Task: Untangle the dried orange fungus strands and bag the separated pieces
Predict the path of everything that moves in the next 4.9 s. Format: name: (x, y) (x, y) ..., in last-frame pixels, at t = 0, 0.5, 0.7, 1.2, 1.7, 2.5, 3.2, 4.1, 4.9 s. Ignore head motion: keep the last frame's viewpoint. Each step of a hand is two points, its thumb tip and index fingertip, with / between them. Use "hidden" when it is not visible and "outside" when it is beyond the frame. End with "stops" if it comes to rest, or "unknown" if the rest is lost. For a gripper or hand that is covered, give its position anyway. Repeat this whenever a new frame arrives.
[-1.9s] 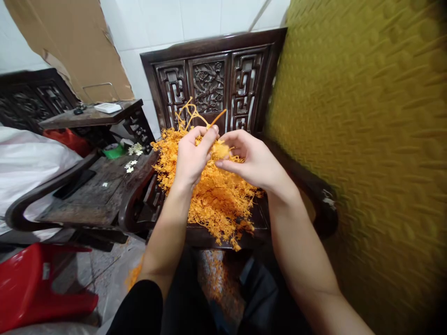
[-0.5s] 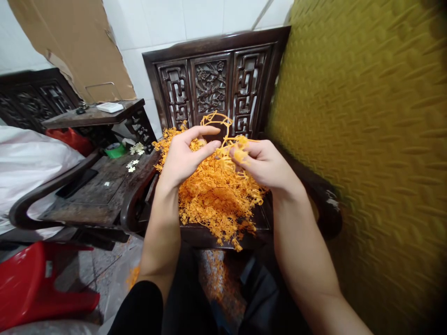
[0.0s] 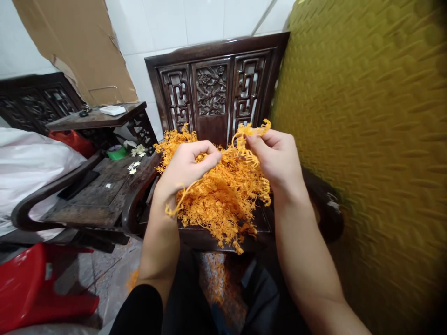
branching orange fungus sprig: (248, 144) (233, 155) (235, 161) (242, 148) (247, 140) (252, 126) (226, 135) (209, 131) (202, 140)
left hand: (221, 156)/(216, 166) (234, 167)/(229, 167) (234, 170)/(232, 173) (242, 172)/(239, 175) (243, 174)/(240, 179) (210, 161)/(212, 160) (211, 151)/(213, 151) (214, 130)/(207, 137) (188, 111)/(201, 121)
right hand: (244, 131)/(240, 145) (237, 151)/(226, 154) (242, 147)/(227, 150) (236, 138)/(248, 146) (239, 134)/(241, 116) (249, 133)/(273, 93) (232, 143)/(231, 119) (251, 197)/(235, 161) (211, 174)/(214, 174)

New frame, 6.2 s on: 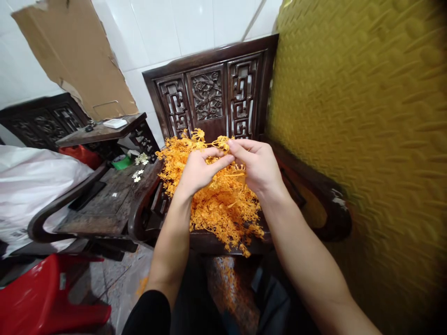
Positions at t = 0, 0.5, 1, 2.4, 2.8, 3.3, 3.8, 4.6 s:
branching orange fungus sprig: (219, 146) (240, 132) (208, 158) (218, 168) (209, 162) (219, 163) (225, 145) (209, 154)
left hand: (238, 155)/(227, 165) (189, 160)/(193, 169) (182, 138)/(185, 147) (217, 149)/(209, 157) (210, 144)/(200, 155) (205, 139)/(197, 152) (192, 148)/(194, 144) (209, 155)/(208, 160)
right hand: (225, 143)/(223, 147) (251, 130)/(250, 133) (214, 167)/(217, 169) (218, 161)/(228, 171) (208, 165)/(208, 167) (211, 173)/(221, 182) (225, 132)/(227, 139) (208, 157)/(208, 155)

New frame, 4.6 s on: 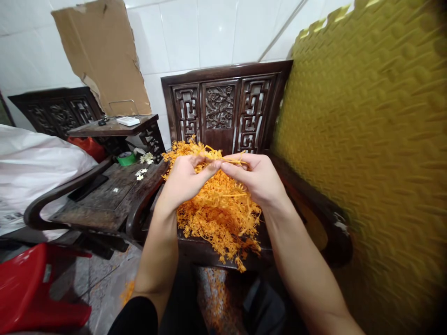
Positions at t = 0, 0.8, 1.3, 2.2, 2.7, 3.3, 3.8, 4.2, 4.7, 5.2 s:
branching orange fungus sprig: (220, 162) (224, 161) (228, 154) (231, 155) (229, 151) (292, 147) (233, 162) (240, 164) (247, 160) (242, 170)
left hand: (220, 163)/(218, 168) (229, 164)/(221, 179) (227, 163)/(223, 166) (192, 152)/(197, 153) (228, 156)/(218, 171) (226, 166)/(232, 181) (224, 148)/(227, 155) (226, 156)/(219, 167) (226, 148)/(221, 146) (241, 167)/(236, 178)
right hand: (220, 165)/(219, 163) (228, 154)/(229, 156) (225, 154)/(224, 158) (233, 145)/(236, 149) (230, 144)/(231, 150) (315, 125)/(318, 142) (236, 153)/(235, 160) (249, 146)/(249, 156) (254, 143)/(251, 151) (250, 145)/(250, 157)

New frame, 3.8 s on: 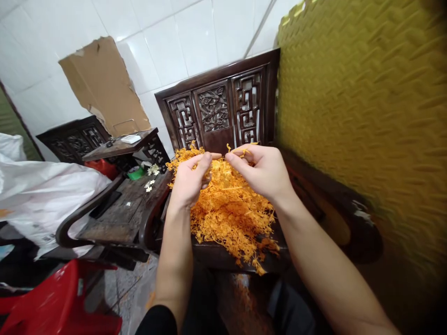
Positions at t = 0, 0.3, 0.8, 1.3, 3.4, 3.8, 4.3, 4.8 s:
branching orange fungus sprig: (225, 165) (231, 166) (238, 161) (235, 171) hidden (242, 149) (245, 143) (241, 147)
left hand: (212, 153)/(219, 158) (213, 161)/(209, 172) (213, 153)/(210, 151) (233, 168)/(231, 180) (185, 240)/(186, 243) (253, 167)/(246, 149) (241, 176)/(224, 151) (226, 159)/(223, 148)
right hand: (225, 156)/(227, 162) (239, 146)/(241, 156) (240, 143)/(242, 151) (237, 145)/(242, 157) unknown

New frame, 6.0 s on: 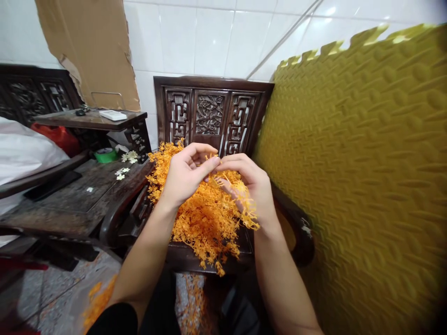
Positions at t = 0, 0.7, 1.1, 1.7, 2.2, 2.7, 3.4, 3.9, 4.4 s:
branching orange fungus sprig: (234, 188) (251, 157) (257, 170) (246, 163) (236, 156) (223, 156) (217, 154) (229, 151) (241, 150)
left hand: (221, 160)/(216, 153) (226, 183)/(228, 166) (220, 173)/(224, 173) (210, 189)/(209, 189) (205, 166)/(203, 161) (231, 161)/(218, 173) (221, 163)/(215, 175) (225, 171)/(214, 183) (201, 159)/(198, 168)
right hand: (218, 179)/(216, 170) (230, 166)/(228, 165) (224, 175)/(228, 170) (233, 165)/(241, 166) (231, 166)/(225, 173) (225, 166)/(222, 175) (223, 163)/(221, 154) (225, 159)/(222, 163) (240, 158)/(236, 159)

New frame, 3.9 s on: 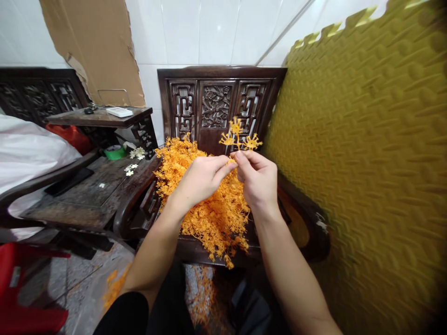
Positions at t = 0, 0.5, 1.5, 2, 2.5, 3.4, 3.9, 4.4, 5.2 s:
branching orange fungus sprig: (238, 144) (251, 142) (241, 147) (231, 151) (233, 154) (245, 156) (232, 158) (268, 193) (230, 163)
left hand: (234, 165)/(222, 178) (208, 153)/(206, 162) (211, 145)/(219, 148) (223, 151)/(222, 157) (246, 159)/(234, 159) (237, 168)/(236, 169) (231, 167)/(231, 168) (192, 140)/(189, 148) (229, 153)/(227, 164)
right hand: (234, 153)/(231, 157) (249, 151)/(245, 152) (240, 150)/(231, 150) (239, 151)/(225, 157) (245, 151)/(241, 156) (246, 154)/(245, 161) (231, 164)/(234, 167) (288, 161)/(288, 169) (231, 168)/(229, 172)

